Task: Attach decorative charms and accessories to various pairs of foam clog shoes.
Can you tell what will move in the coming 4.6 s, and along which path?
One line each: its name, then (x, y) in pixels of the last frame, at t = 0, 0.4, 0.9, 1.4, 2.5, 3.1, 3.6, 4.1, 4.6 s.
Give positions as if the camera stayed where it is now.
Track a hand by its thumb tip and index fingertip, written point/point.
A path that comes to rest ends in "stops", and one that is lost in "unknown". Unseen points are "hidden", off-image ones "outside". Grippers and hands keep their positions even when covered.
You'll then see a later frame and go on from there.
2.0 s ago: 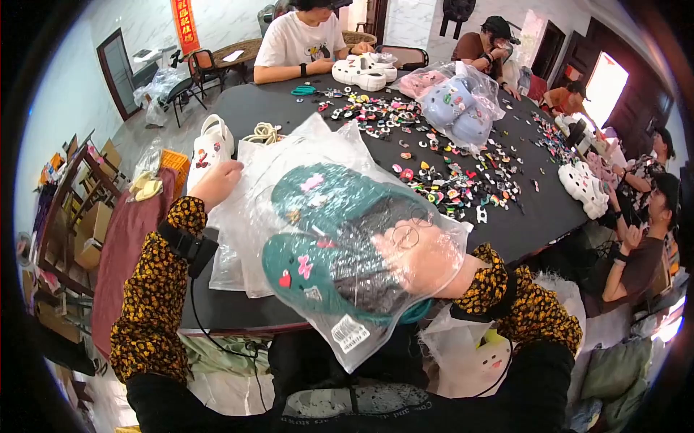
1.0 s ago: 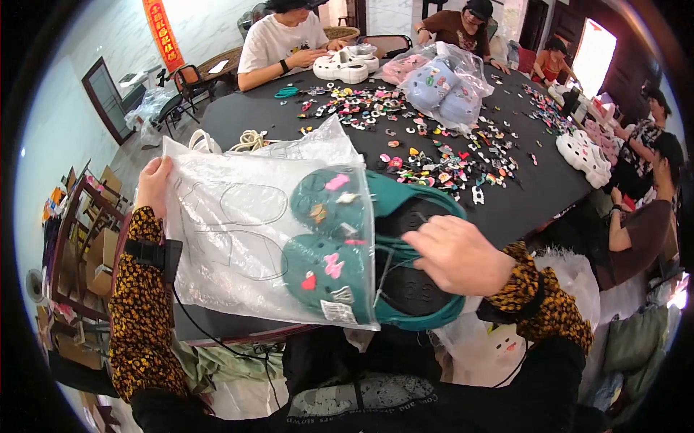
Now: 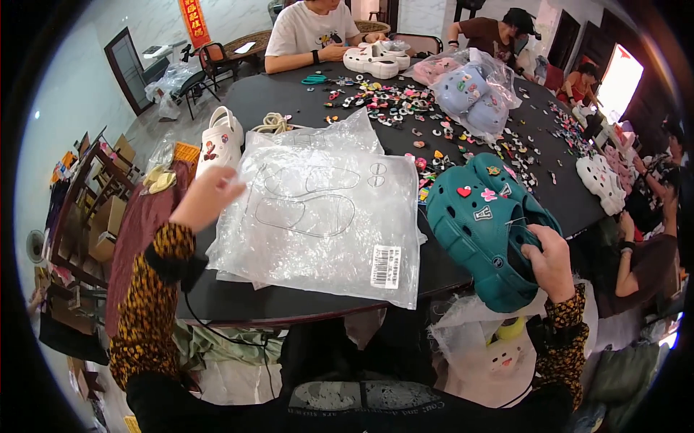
clear plastic shoe bag: (320, 222) (316, 221) (322, 213) (342, 180) (332, 174) (328, 182) (325, 183) (291, 164) (335, 158)
teal clog with red heart and star charms: (477, 238) (471, 242) (467, 246) (466, 245) (462, 247) (468, 244) (466, 217) (342, 221) (306, 227)
teal clog with pink candy charm: (510, 195) (505, 197) (502, 199) (503, 199) (504, 200) (508, 198) (491, 147) (381, 181) (373, 211)
orange and green charm: (493, 170) (491, 172) (495, 177) (496, 177) (496, 177) (498, 177) (431, 162) (353, 149) (346, 157)
pink and white bow charm: (488, 195) (480, 204) (475, 208) (471, 211) (469, 213) (476, 208) (479, 164) (341, 166) (319, 180)
left hand: (242, 190)/(233, 178) (273, 280)/(278, 257) (239, 212)/(250, 202) (258, 142)/(279, 139) (241, 146)/(253, 137) (309, 226)/(311, 196) (315, 270)/(329, 262) (297, 251)/(299, 234) (276, 227)/(280, 216)
right hand: (528, 248)/(530, 229) (519, 253)/(522, 233) (511, 259)/(518, 238) (510, 261)/(518, 239) (509, 261)/(518, 239) (514, 260)/(521, 242) (519, 240)/(519, 220) (396, 221)/(400, 202) (350, 246)/(337, 221)

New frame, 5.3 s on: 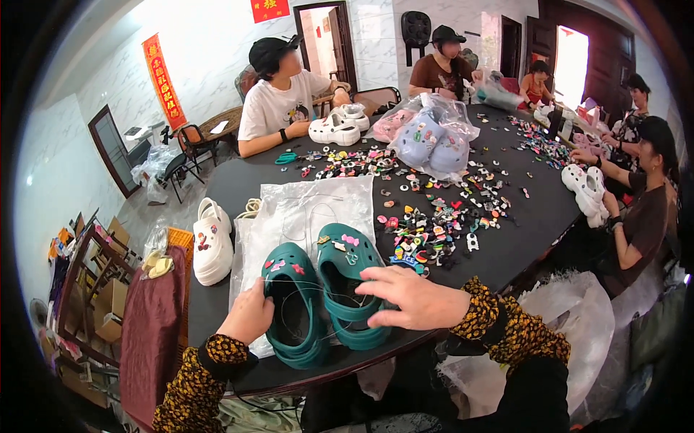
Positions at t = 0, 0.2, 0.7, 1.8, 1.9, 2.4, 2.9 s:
clear plastic shoe bag: (309, 244) (309, 244) (309, 244) (309, 244) (309, 244) (295, 250) (301, 239)
teal clog with red heart and star charms: (293, 305) (292, 305) (283, 288) (295, 296) stops
teal clog with pink candy charm: (352, 284) (354, 285) (350, 281) (369, 286) (367, 287) (357, 293) (354, 294)
orange and green charm: (324, 239) (325, 239) hidden (350, 237) (347, 238) (333, 242) (326, 248)
cream animal charm: (339, 247) (339, 246) (340, 232) (364, 249) (361, 249) (347, 249) (343, 257)
pink and white bow charm: (278, 265) (284, 263) (272, 240) (282, 260) stops
left hand: (270, 300)/(264, 283) (268, 295)/(264, 281) (253, 277)/(252, 255) (256, 270)/(242, 263) (255, 272)/(243, 260) (238, 295)/(234, 273) (208, 306)/(206, 290)
right hand: (373, 315)/(362, 288) (376, 318)/(373, 300) (383, 289)/(381, 277) (385, 331)/(391, 317) (385, 332)/(390, 318) (379, 317)/(382, 306) (370, 338)/(369, 311)

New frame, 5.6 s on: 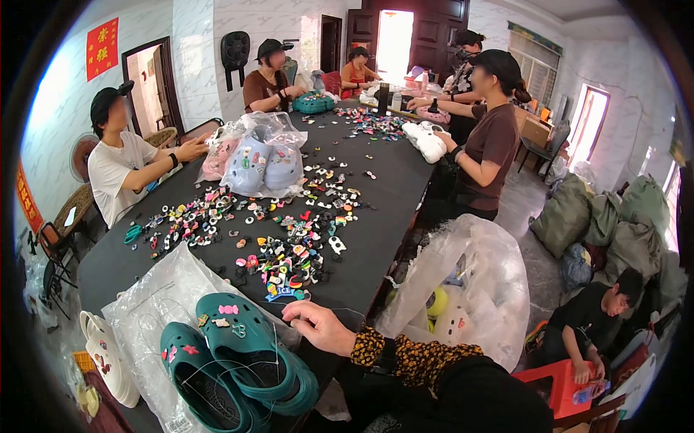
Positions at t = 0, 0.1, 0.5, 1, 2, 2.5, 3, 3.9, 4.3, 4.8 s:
right hand: (293, 323)/(287, 317) (293, 322)/(288, 316) (303, 310)/(295, 307) outside outside outside (507, 398)/(496, 397) (224, 283)/(214, 281) (229, 289)/(220, 286) (228, 293)/(219, 291)

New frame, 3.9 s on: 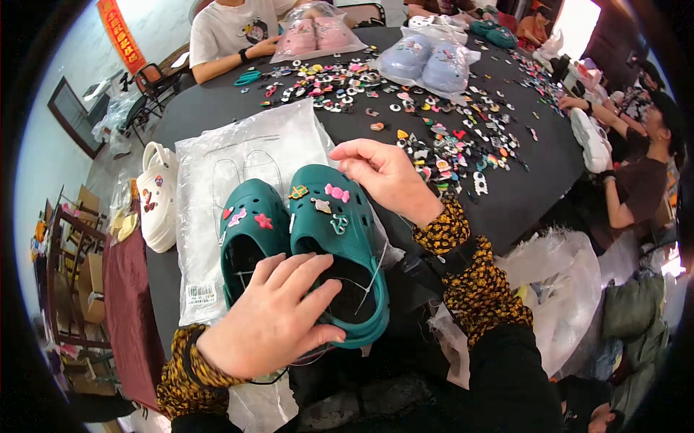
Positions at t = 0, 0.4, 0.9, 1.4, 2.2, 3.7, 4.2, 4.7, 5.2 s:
teal clog with red heart and star charms: (254, 244) (258, 259) (251, 247) (220, 195) (264, 209) stops
teal clog with pink candy charm: (336, 251) (336, 251) (323, 256) (278, 263) (288, 276) (293, 288) stops
orange and green charm: (298, 192) (298, 192) (287, 197) (274, 194) (305, 225) (318, 243) (320, 246) stops
cream animal charm: (321, 205) (321, 205) (304, 213) (276, 229) (289, 254) (309, 282) stops
pink and white bow charm: (237, 216) (237, 216) (243, 207) (227, 175) (276, 181) stops
left hand: (336, 334)/(331, 287) (293, 276)/(263, 279) (268, 260)/(257, 263) (208, 255)/(208, 241) (260, 267)/(254, 261) (292, 272)/(291, 260) (287, 276)/(291, 263) (287, 275)/(294, 266) (294, 279)/(296, 269)
right hand: (344, 165)/(332, 157) (342, 172)/(333, 164) (341, 176)/(330, 169) (343, 175)/(326, 170) (340, 179)/(331, 183) (335, 256)/(312, 232) (333, 255)/(316, 234) (332, 252)/(321, 236) (324, 252)/(316, 238)

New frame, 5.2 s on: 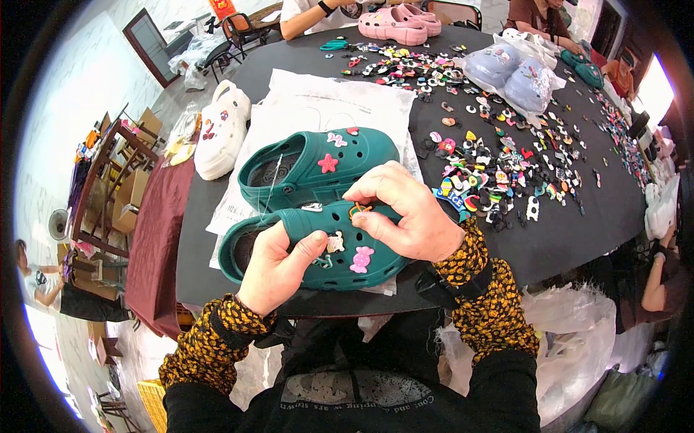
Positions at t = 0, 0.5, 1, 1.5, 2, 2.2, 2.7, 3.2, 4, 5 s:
left hand: (323, 235)/(329, 227) (325, 238)/(333, 225) (325, 233)/(337, 231) (325, 231)/(338, 229) (320, 220)/(331, 226) (317, 219)/(325, 231) (311, 216)/(321, 229) (317, 213)/(325, 225) (315, 220)/(330, 223) (311, 230)/(324, 234)
right hand: (360, 219)/(357, 201) (330, 211)/(355, 208) (336, 206)/(363, 212) (340, 206)/(363, 217) (319, 221)/(343, 222) (318, 216)/(342, 218) (317, 232)/(335, 236) (360, 205)/(383, 212) (465, 115)/(471, 129) (432, 184)/(433, 169)

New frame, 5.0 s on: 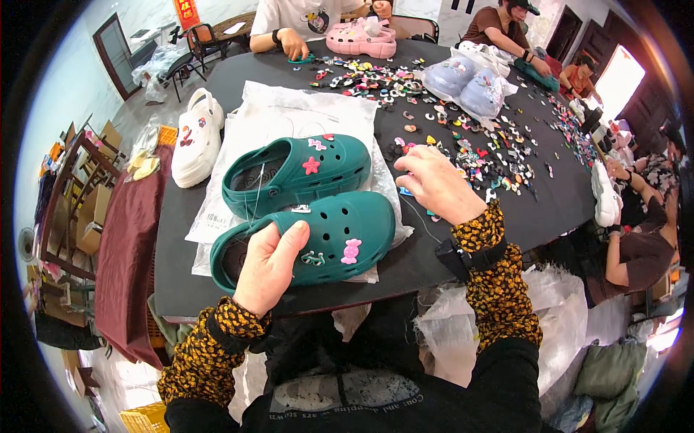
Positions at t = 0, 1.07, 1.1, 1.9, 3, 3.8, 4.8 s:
teal clog with red heart and star charms: (296, 171) (291, 162) (291, 162) (292, 165) (287, 138) (291, 145) (299, 147)
left hand: (301, 224)/(312, 229) (285, 198)/(281, 189) (284, 198)/(281, 188) (281, 187)/(279, 179) (289, 149)/(284, 165) (306, 174)/(293, 189) (304, 167)/(293, 190)
right hand: (401, 182)/(402, 168) (315, 171)/(320, 154) (313, 172)/(318, 155) (321, 178)/(319, 172) (328, 152)/(317, 122) (306, 152)/(305, 123) (357, 94)/(362, 86)

